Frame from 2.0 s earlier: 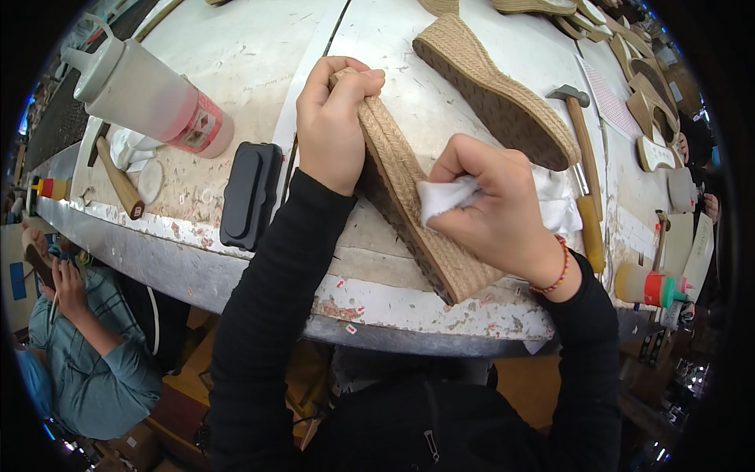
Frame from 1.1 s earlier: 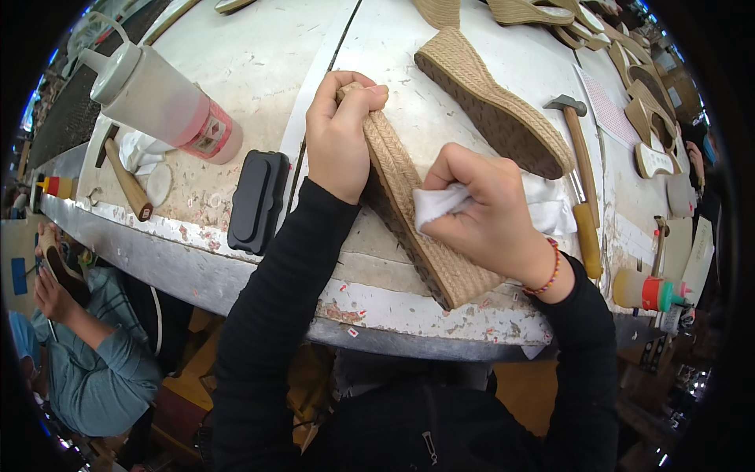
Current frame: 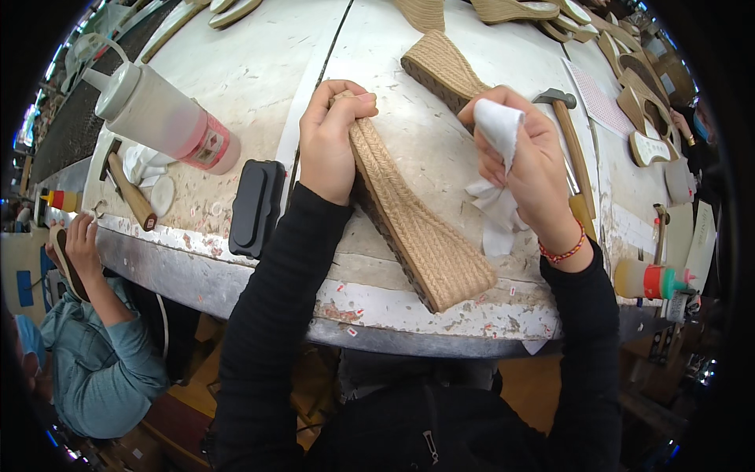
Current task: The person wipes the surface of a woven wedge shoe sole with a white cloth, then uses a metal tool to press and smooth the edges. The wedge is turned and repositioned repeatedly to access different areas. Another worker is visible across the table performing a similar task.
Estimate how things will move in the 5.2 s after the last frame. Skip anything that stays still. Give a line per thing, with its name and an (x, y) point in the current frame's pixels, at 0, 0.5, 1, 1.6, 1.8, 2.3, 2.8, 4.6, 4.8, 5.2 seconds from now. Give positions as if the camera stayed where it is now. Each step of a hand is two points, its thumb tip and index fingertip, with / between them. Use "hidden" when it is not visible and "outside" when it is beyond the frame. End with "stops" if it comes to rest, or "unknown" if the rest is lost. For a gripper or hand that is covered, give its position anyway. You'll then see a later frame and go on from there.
woven jute wedge sole: (407, 218) (407, 218) (406, 217) (398, 234) (394, 241) (404, 237) (404, 239) (431, 289) (431, 305) (415, 291)
white cloth: (498, 171) (445, 202) (448, 197) (481, 174) (459, 190) (443, 209) (435, 210) (447, 206) (457, 194) (456, 194)
left hand: (359, 96)/(360, 91) (358, 95)/(358, 90) (357, 97)/(359, 91) (350, 94)/(355, 93) (362, 100)/(366, 100) (376, 106)/(382, 106) (383, 107)/(384, 112) (221, 232)/(281, 228) (201, 302)/(292, 302) (211, 278)/(301, 270)
right hand: (490, 108)/(467, 127) (437, 209)/(428, 199) (429, 200)/(442, 193) (456, 129)/(450, 150) (430, 173)/(425, 190) (421, 220)/(423, 218) (429, 222)/(425, 216) (431, 218)/(429, 212) (424, 212)/(425, 208) (424, 214)/(423, 207)

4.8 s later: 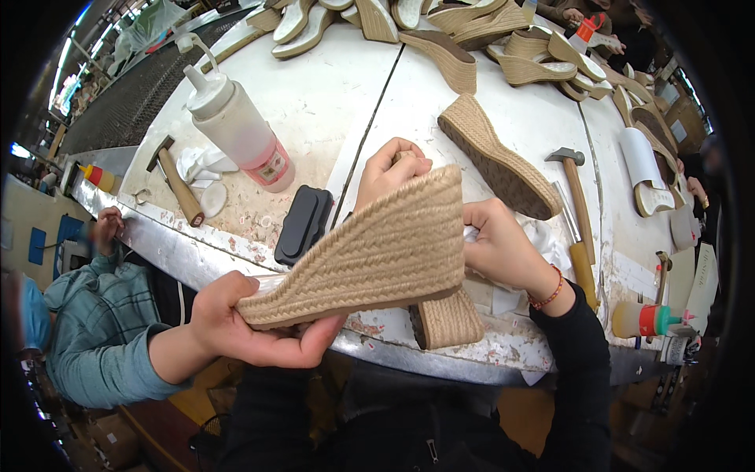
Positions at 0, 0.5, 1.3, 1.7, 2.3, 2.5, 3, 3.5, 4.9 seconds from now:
woven jute wedge sole: (445, 316) (434, 304) (421, 267) stops
white cloth: (472, 235) (472, 235) (469, 238) (462, 248) (463, 241) (452, 248) stops
left hand: (252, 290)/(333, 302) (265, 273)/(342, 279) (379, 192)/(382, 175) (422, 161)/(420, 163) stops
right hand: (444, 247)/(445, 245) (444, 250)/(444, 244) (458, 237)/(448, 237) (446, 249)/(446, 249) (447, 249)/(447, 248) (437, 251)/(440, 252) stops

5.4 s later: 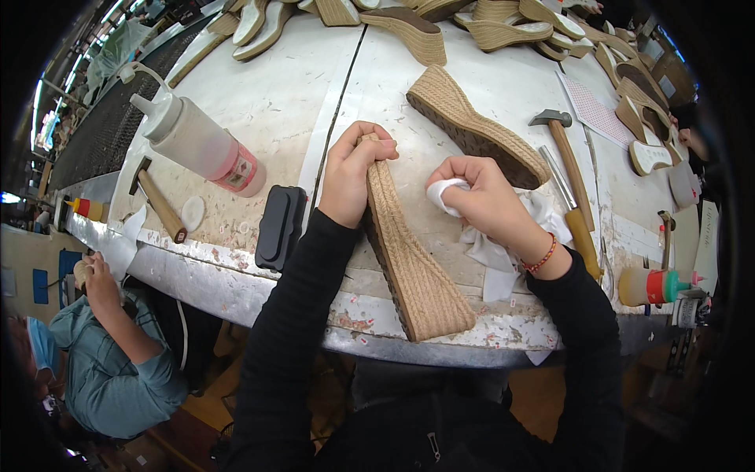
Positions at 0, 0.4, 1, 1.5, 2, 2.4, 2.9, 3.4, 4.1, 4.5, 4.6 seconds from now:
white cloth: (478, 230) (445, 208) (422, 222) (452, 237) (453, 249) (459, 255) (459, 256) (458, 255) (478, 240) (488, 226) (490, 222)
left hand: (384, 141)/(384, 138) (376, 134)/(379, 136) stops
right hand: (435, 192)/(433, 196) (422, 198)/(426, 195) (402, 231)/(422, 219) (419, 224)/(427, 224) (407, 220)/(414, 226) (404, 222)/(418, 228) (404, 220)/(416, 229) (406, 220)/(415, 227) (432, 197)/(429, 185) (429, 176)/(436, 171) (428, 176)/(436, 172)

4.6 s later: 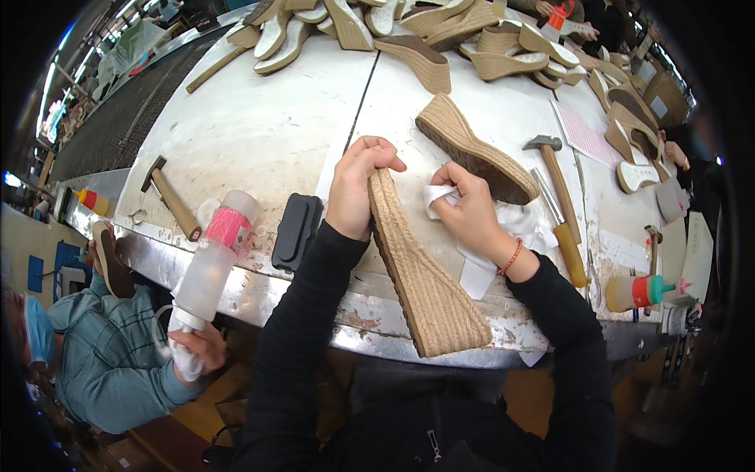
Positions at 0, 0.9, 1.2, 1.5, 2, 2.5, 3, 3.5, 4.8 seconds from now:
woven jute wedge sole: (412, 268) (413, 248) (413, 254) (414, 250) (413, 253) (416, 253) (419, 254) (433, 239) (363, 176)
white cloth: (486, 236) (439, 201) (454, 207) stops
small metal nippers: (593, 271) (593, 271) (593, 271) (593, 271) (598, 262) (603, 253) (450, 255) (593, 241) (451, 289)
left hand: (384, 151)/(385, 150) (383, 151)/(384, 148) (388, 157)/(390, 153) (388, 156)/(389, 152) (381, 155)/(382, 152) (388, 161)/(389, 148) (399, 235)/(396, 150) (362, 216)/(344, 158) (363, 175)/(393, 169)
right hand: (432, 193)/(439, 190) (425, 161)/(417, 152) (472, 224)/(468, 218) (465, 249)/(465, 243) (596, 262)/(600, 261) (602, 266)/(596, 270) (453, 256)/(449, 281) (547, 268)/(569, 256) (466, 276)/(454, 302)

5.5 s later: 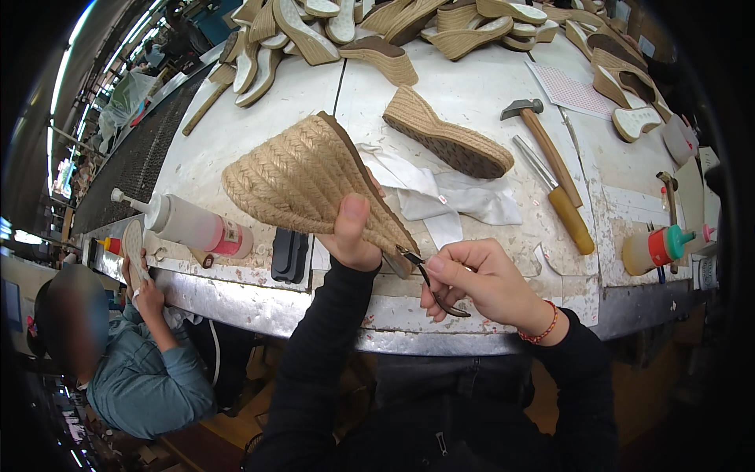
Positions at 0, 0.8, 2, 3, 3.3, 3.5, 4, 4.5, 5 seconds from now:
small metal nippers: (427, 275) (426, 271) (431, 269) (431, 264) (453, 227) (476, 214) (484, 211) (484, 210) (426, 263)
left hand: (334, 196)/(342, 167) (345, 204)/(338, 168) (333, 200)/(342, 170) (313, 174)/(355, 151) (312, 173)/(352, 153) (313, 175)/(353, 162) (318, 182)/(359, 162) (316, 190)/(354, 155) (315, 204)/(343, 153)
right hand: (431, 259)/(431, 291) (433, 265)/(430, 293) (434, 271)/(439, 296) (444, 257)/(442, 285) (456, 236)/(462, 247) (478, 222)/(490, 223) (489, 223)/(496, 211) (490, 223)/(495, 210) (451, 251)/(445, 276)

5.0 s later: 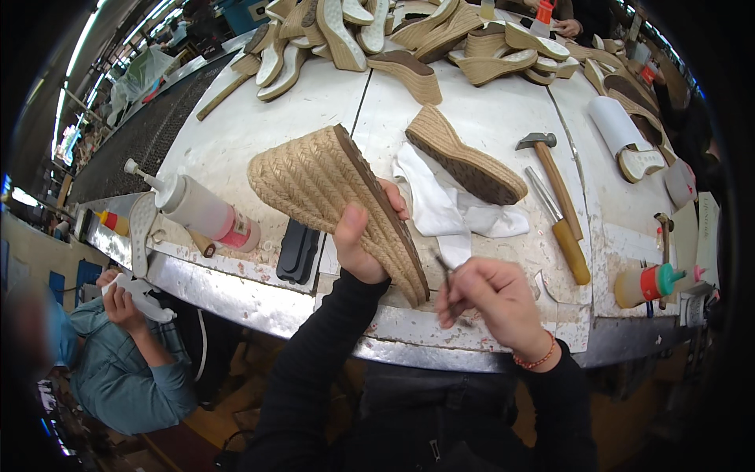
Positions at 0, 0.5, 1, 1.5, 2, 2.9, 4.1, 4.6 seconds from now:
woven jute wedge sole: (342, 201) (341, 214) (340, 215) (342, 222) (342, 220) (329, 233) (339, 228) (335, 226)
small metal nippers: (448, 277) (430, 289) (433, 299) (431, 293) (438, 303) (435, 302) (435, 307) (475, 289)
left hand: (341, 208)/(370, 161) (356, 231)/(369, 170) (352, 231)/(378, 190) (363, 236)/(370, 182) (351, 240)/(371, 178) (350, 255)/(359, 178) (354, 249)/(375, 188) (319, 252)/(360, 188)
right hand: (463, 269)/(454, 293) (445, 277)/(440, 307) (450, 277)/(442, 309) (443, 277)/(438, 308) (448, 280)/(448, 316) (449, 280)/(447, 316) (444, 284)/(442, 319) (480, 271)/(478, 308)

